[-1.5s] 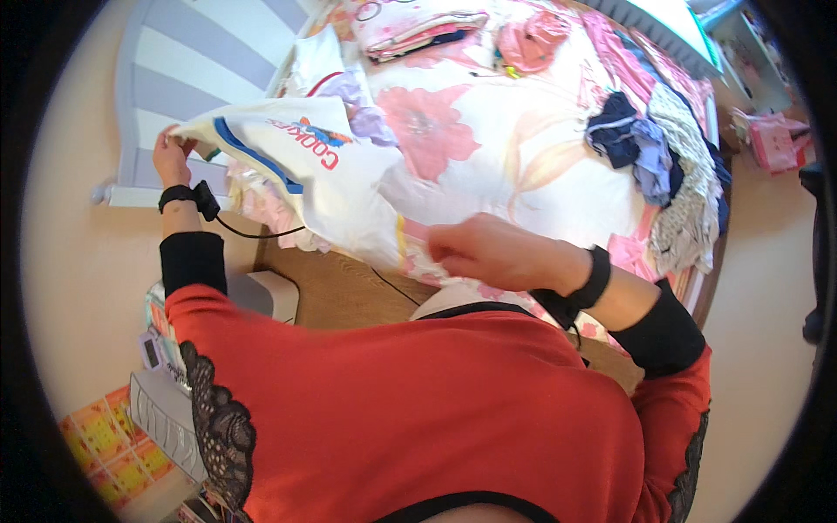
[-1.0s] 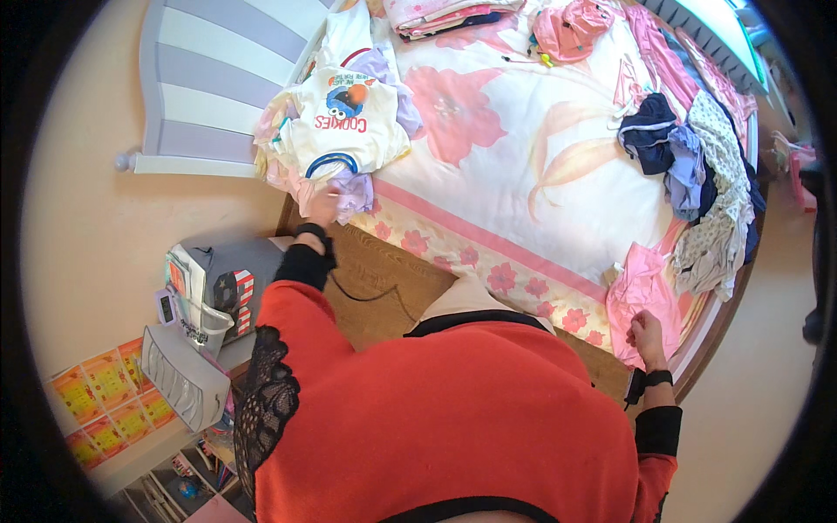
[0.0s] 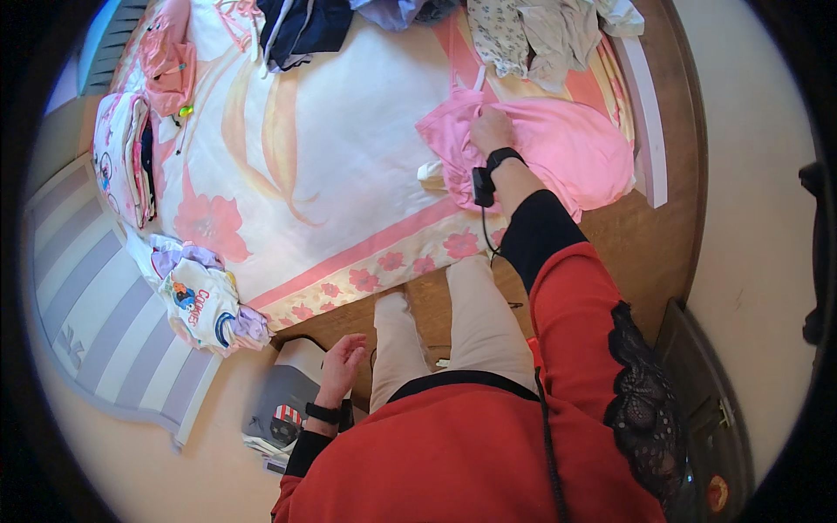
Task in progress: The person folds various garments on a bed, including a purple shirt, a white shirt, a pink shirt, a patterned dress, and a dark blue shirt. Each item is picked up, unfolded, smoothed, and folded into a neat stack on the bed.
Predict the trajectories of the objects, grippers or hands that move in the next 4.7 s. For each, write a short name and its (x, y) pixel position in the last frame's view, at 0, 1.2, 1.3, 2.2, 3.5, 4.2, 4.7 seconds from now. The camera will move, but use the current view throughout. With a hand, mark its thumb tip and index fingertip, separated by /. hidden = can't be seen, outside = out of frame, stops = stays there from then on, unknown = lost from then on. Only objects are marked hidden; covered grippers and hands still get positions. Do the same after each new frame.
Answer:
pink shirt: (530, 150) (488, 379) (431, 451) (244, 503) (269, 468) (237, 491) (219, 517)
left hand: (361, 349)/(363, 338) (343, 276)/(346, 265) (297, 275)/(307, 269) (214, 490)/(183, 471) (183, 404)/(179, 391) (164, 513)/(150, 495) (127, 505)/(134, 497)
right hand: (473, 116)/(482, 116) (616, 449)/(585, 449) (711, 346)/(702, 333) (247, 453)/(229, 443) (316, 393)/(312, 369) (291, 371)/(249, 334) (241, 469)/(212, 469)

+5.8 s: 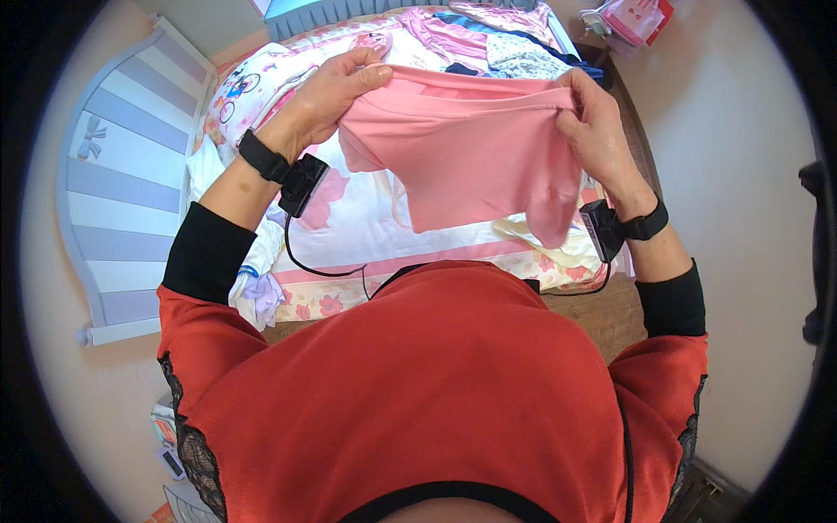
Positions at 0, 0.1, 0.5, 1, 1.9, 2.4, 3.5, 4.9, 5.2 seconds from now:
pink shirt: (464, 146) (472, 146) (478, 154) (452, 161) (439, 163) (427, 157) (436, 224) (446, 233) (443, 245)
left hand: (389, 71)/(381, 77) (385, 75)/(380, 84) (394, 121)/(399, 111) (375, 121)/(357, 117) (386, 111)/(376, 119) (329, 105)/(319, 120) (338, 228)/(326, 234) (347, 256)/(344, 259) (330, 227)/(327, 227)
right hand: (567, 112)/(556, 95) (570, 101)/(557, 77) (581, 85)/(572, 76) (556, 95)/(546, 90) (557, 129)/(557, 129) (542, 135)/(550, 130) (561, 184)/(568, 184) (551, 259)/(542, 259) (554, 218)/(560, 226)

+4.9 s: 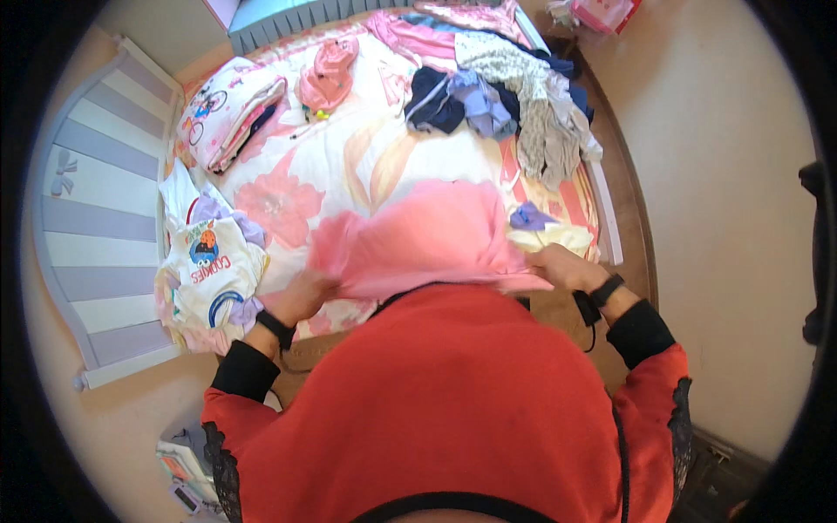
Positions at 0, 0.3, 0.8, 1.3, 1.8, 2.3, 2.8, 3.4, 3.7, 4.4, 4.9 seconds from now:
pink shirt: (425, 242) (422, 254) (299, 241) (230, 258) stops
cream shirt with purple sleeves: (547, 234) (547, 234) (547, 234) (547, 234) (547, 234) (547, 234) (546, 186) (546, 227) (546, 259) (508, 236) (488, 302)
left hand: (328, 280)/(326, 284) (308, 252)/(305, 252) (183, 265)/(188, 263) (158, 357)/(157, 353) (306, 280)/(307, 277) (456, 272)/(460, 269) (483, 256)/(485, 253) (513, 258)/(522, 246) (494, 261)/(503, 253) (523, 265)/(533, 260) (431, 294)/(441, 286)
right hand: (534, 265)/(525, 265) (535, 223)/(541, 230) (370, 216)/(373, 215) (334, 275)/(336, 272) (524, 255)/(523, 254) (522, 220)/(518, 215) (519, 219)/(517, 220) (545, 263)/(549, 254) (596, 279)/(592, 263) (516, 283)/(512, 255) (513, 307)/(511, 294)

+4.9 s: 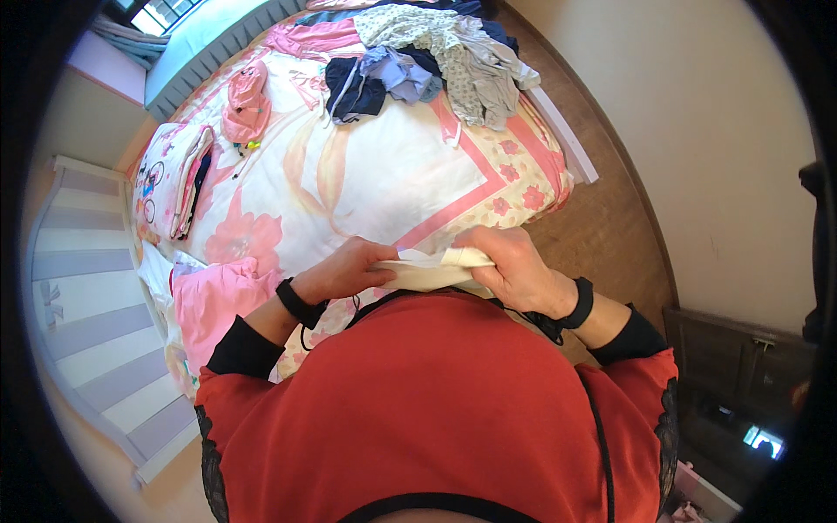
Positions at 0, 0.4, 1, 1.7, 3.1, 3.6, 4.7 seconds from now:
cream shirt with purple sleeves: (429, 271) (446, 248) (435, 211) (409, 209) (221, 299) (233, 334) (233, 334)
left hand: (393, 278)/(400, 266) (380, 258)/(377, 248) (350, 227)/(352, 208) (323, 201)/(321, 183) (140, 354)/(136, 345) (207, 412)/(204, 406) (343, 336)/(340, 333)
right hand: (470, 265)/(461, 252) (507, 244)/(499, 224) (547, 183)/(538, 172) (526, 183)/(525, 173) (242, 267)/(246, 265) (295, 245)/(299, 242) (446, 41)/(445, 41)

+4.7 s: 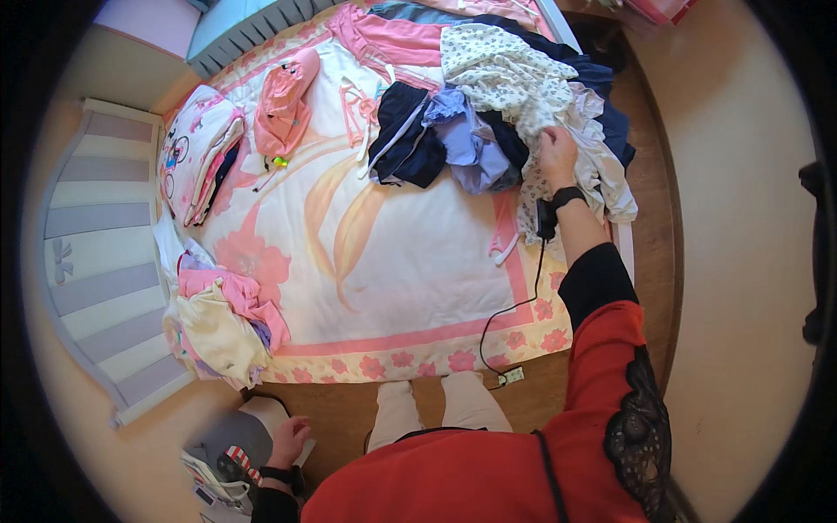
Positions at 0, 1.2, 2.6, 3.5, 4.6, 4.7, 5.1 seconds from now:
white floral patterned dress: (517, 92) (380, 370) (206, 460) (209, 493) outside outside (262, 512)
left hand: (308, 430)/(307, 422) (365, 383)/(370, 358) (114, 402)/(109, 394) (104, 452)/(98, 445) unknown
right hand: (545, 133)/(545, 130) (435, 375)/(421, 358) outside outside unknown

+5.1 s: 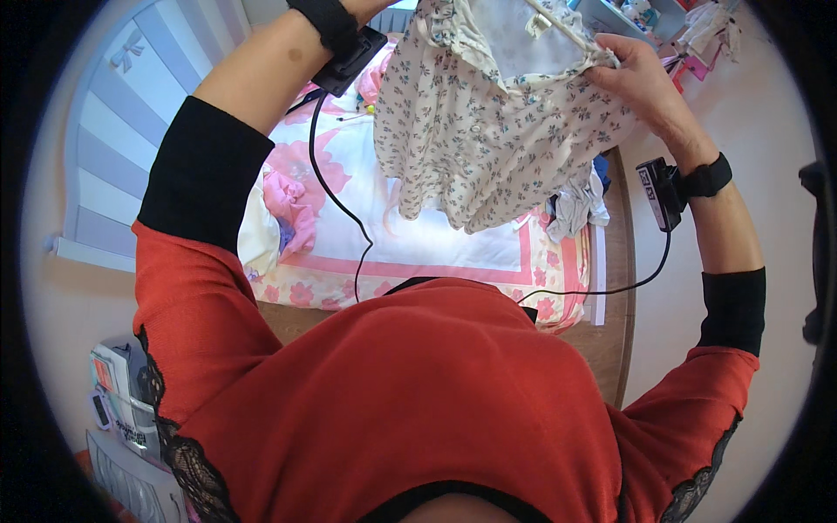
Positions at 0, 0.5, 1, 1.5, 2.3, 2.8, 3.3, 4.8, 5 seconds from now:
white floral patterned dress: (487, 124) (477, 124) (471, 131) (508, 122) (478, 151) (464, 117) (514, 157) (512, 165) (507, 160)
left hand: outside outside outside (476, 40)/(480, 42) (484, 8)/(487, 5) (531, 20)/(543, 22) (546, 43)/(562, 40) (418, 98)/(422, 97) (407, 83)/(415, 79)
right hand: (586, 74)/(577, 53) (582, 83)/(575, 68) (583, 84)/(574, 77) (613, 90)/(609, 78) (529, 128)/(520, 116) (538, 77)/(524, 52) (563, 83)/(536, 79) (662, 159)/(648, 154) (654, 157)/(638, 153)

